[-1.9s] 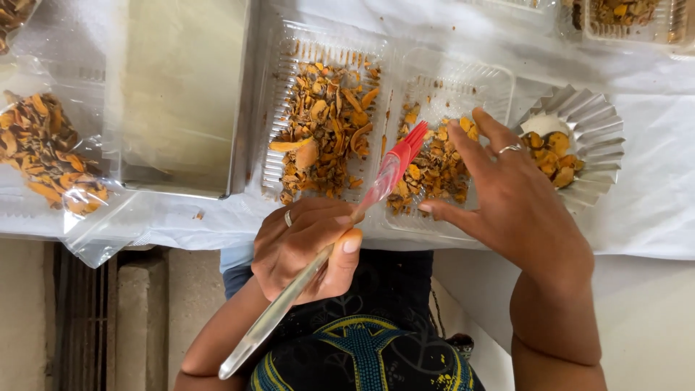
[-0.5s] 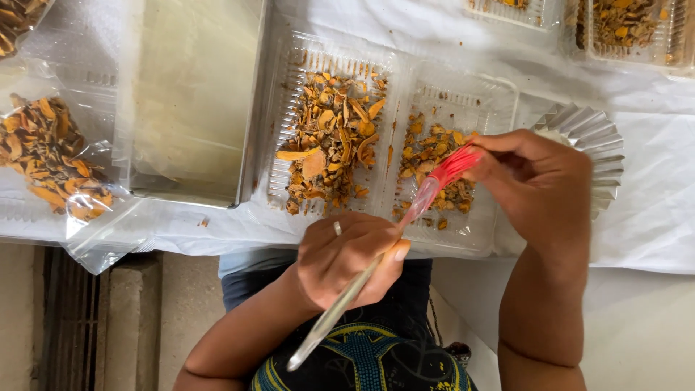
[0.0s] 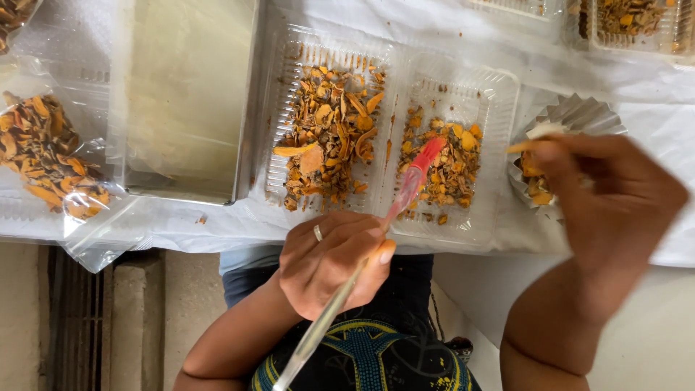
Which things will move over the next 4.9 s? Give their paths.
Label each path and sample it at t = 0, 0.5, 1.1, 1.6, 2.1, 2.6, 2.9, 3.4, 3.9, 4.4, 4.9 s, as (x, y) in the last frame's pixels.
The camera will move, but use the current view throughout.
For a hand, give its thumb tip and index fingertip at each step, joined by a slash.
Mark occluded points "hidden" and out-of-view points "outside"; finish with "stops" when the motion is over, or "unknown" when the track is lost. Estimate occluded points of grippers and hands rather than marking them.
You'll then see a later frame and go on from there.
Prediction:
red silicone brush with clear handle: (363, 264) (338, 257) (347, 264) (367, 255) (368, 268) (380, 252) (376, 247) (365, 246) (356, 245) stops
dried turmeric slice: (468, 140) (468, 140) (460, 139) (467, 151) (474, 148) (483, 149) (625, 142) hidden hidden hidden hidden
left hand: (391, 247)/(380, 240) (363, 247)/(351, 236) (370, 255)/(359, 247) (391, 246)/(386, 239) (387, 266)/(380, 256) (396, 246)/(394, 244) (401, 243)/(394, 230) (386, 240)/(382, 228) (373, 239)/(369, 227) stops
right hand: (543, 145)/(558, 138) (494, 151)/(498, 133) (470, 147)/(467, 143) (481, 156)/(481, 154) (475, 161)/(476, 155) (495, 161)/(498, 152) (624, 150)/(632, 147) (538, 149)/(556, 122) (429, 166)/(431, 141) (457, 164)/(460, 144) (474, 156)/(477, 136)

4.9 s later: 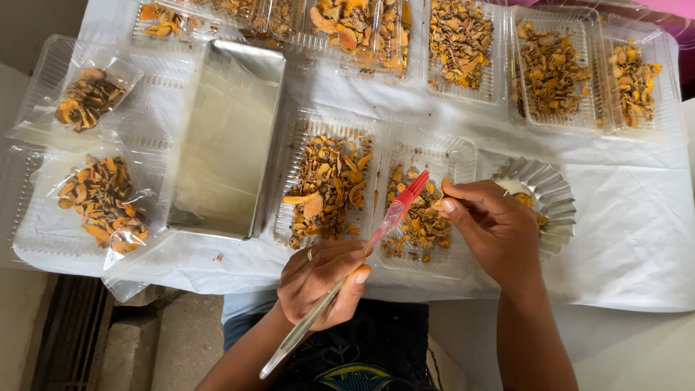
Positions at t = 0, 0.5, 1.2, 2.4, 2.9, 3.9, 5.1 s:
red silicone brush with clear handle: (347, 274) (367, 275) (348, 269) (348, 280) (356, 285) (329, 278) (360, 297)
dried turmeric slice: (440, 204) (449, 180) (519, 199) hidden hidden hidden hidden
dried turmeric slice: hidden hidden hidden hidden hidden (413, 201) (448, 197)
left hand: (363, 270)/(361, 256) (379, 272)/(376, 266) (367, 260)/(363, 250) (366, 272)/(361, 265) (377, 267)/(374, 261) (349, 267)/(344, 259) (380, 284)/(377, 277)
right hand: (446, 206)/(447, 191) (456, 192)/(456, 178) (522, 201)/(529, 189) (445, 196)/(445, 177) (454, 199)/(462, 180) (413, 212)/(415, 196) (452, 206)/(453, 190)

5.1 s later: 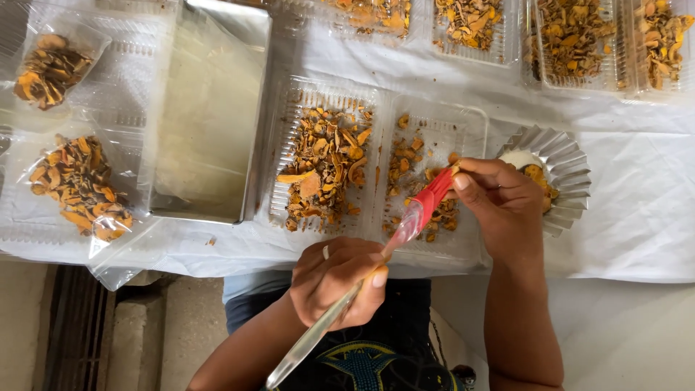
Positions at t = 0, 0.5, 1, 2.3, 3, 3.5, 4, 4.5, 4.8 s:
red silicone brush with clear handle: (362, 282) (339, 261) (333, 258) (368, 261) (324, 255) (323, 256) (367, 259) (358, 264) (339, 254)
dried turmeric slice: (455, 171) (583, 165) hidden hidden hidden hidden hidden hidden hidden
pinch of dried turmeric slices: hidden hidden hidden hidden hidden hidden (467, 176) (496, 177) (534, 173)
left hand: (383, 269)/(380, 261) (360, 250)/(355, 248) (351, 251)/(346, 242) (380, 258)/(376, 253) (342, 252)/(334, 244) (341, 250)/(334, 242) (376, 264)/(371, 257) (379, 252)/(373, 251) (359, 244)/(354, 239)
right hand: (459, 181)/(460, 163) (585, 173)/(590, 167) (424, 236)/(435, 165) (459, 182)/(460, 160) (477, 195)/(475, 167) (422, 196)/(422, 181) (456, 191)/(454, 182) (498, 185)/(501, 167) (537, 192)/(549, 170)

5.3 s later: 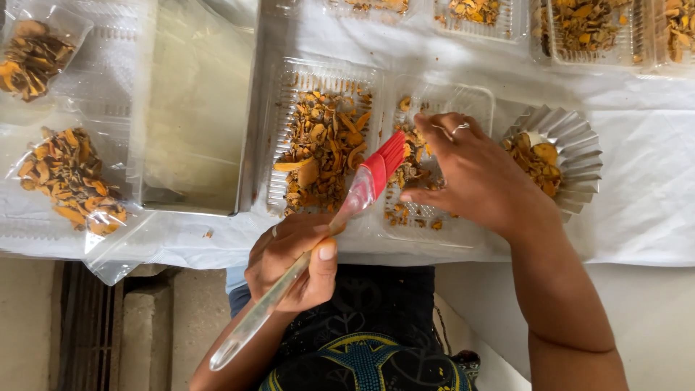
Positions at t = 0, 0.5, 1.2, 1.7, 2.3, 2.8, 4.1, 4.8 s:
red silicone brush with clear handle: (314, 247) (321, 245) (358, 262) (337, 252) (350, 213) (340, 195) (338, 199) (342, 205)
pinch of dried turmeric slices: hidden (420, 169) (470, 151) (545, 155) hidden hidden hidden hidden
left hand: (332, 242)/(323, 233) (337, 240)/(331, 232) (368, 260)/(369, 249) (358, 244)/(353, 234) (376, 205)/(366, 187) (357, 192)/(351, 179) (353, 194)/(347, 182) (357, 200)/(352, 187)
right hand: (406, 199)/(418, 117) (426, 179)/(422, 165) (470, 166)/(470, 153) (552, 171)/(567, 150) (448, 140)/(440, 111) (400, 194)/(399, 130) (455, 217)/(443, 151) (418, 195)/(417, 156)

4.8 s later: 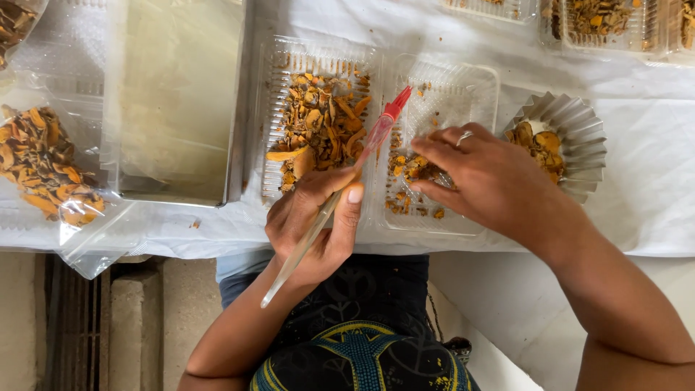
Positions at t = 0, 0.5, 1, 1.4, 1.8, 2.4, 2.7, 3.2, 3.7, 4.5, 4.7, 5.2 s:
red silicone brush with clear handle: (338, 194) (333, 216) (385, 232) (352, 221) (369, 230) (439, 220) (386, 225) (328, 219) (308, 219) (315, 228) (356, 233) (358, 237)
pinch of dried turmeric slices: hidden (453, 142) (487, 128) (581, 132) hidden hidden hidden hidden hidden hidden hidden hidden
pinch of dried turmeric slices: hidden hidden hidden hidden hidden hidden hidden hidden hidden (444, 150) (477, 143) (485, 145)
left hand: (355, 190)/(349, 176) (354, 214)/(347, 199) (399, 230)/(395, 218) (376, 214)/(370, 204) (394, 221)/(389, 220) (457, 214)/(451, 208) (414, 214)/(409, 207) (355, 208)/(348, 199) (335, 203)/(328, 198) (346, 213)/(338, 203) (373, 231)/(369, 218) (380, 222)/(377, 216)
right hand: (417, 184)/(417, 142) (458, 154)/(458, 141) (492, 142)/(493, 125) (576, 151)/(588, 128) (527, 164)/(533, 143) (510, 170)/(510, 160) (503, 164)/(503, 149) (473, 156)/(463, 153) (415, 198)/(424, 118) (449, 162)/(445, 145) (481, 152)/(475, 133) (502, 146)/(494, 130)

